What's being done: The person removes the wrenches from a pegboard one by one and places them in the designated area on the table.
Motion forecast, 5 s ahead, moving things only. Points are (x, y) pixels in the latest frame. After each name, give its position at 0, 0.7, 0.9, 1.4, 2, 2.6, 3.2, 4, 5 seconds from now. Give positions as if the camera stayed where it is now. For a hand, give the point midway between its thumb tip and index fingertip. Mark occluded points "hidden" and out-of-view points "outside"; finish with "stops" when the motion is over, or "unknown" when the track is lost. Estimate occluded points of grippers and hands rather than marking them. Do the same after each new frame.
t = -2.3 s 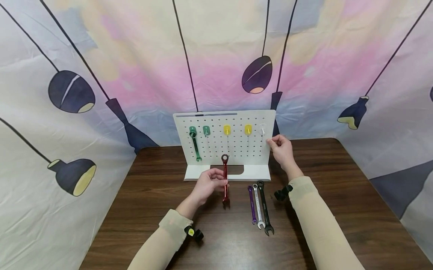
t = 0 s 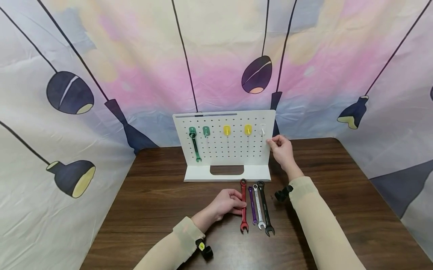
left hand: (240, 204) (240, 204) (240, 205) (241, 205) (239, 207) (240, 207) (235, 198) (191, 158) (186, 147)

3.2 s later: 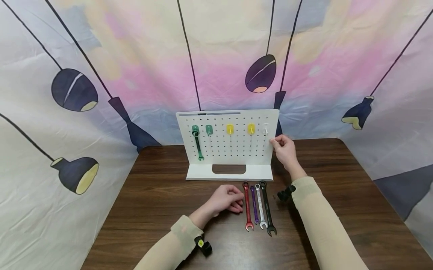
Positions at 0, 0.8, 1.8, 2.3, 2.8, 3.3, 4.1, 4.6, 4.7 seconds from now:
green wrench: (198, 146) (198, 146) (198, 146) (198, 146) (200, 146) (200, 148) (197, 153) stops
left hand: (237, 197) (193, 157) (189, 146) (191, 143) (193, 143) (194, 143) (194, 150) (191, 153) (191, 154)

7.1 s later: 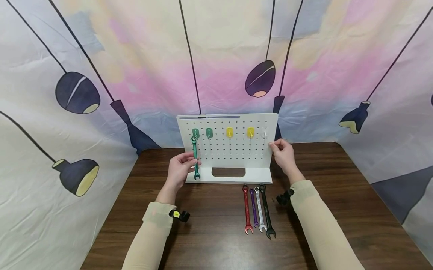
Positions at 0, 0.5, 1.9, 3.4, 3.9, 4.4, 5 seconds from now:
green wrench: (196, 157) (195, 157) (215, 183) (236, 205) stops
left hand: (191, 157) (190, 157) (212, 180) (232, 202) (233, 203) stops

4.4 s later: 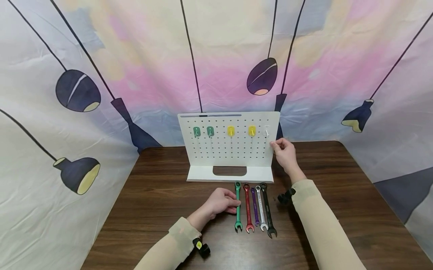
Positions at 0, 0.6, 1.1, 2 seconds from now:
left hand: (234, 203) (235, 204) (236, 205) (221, 187)

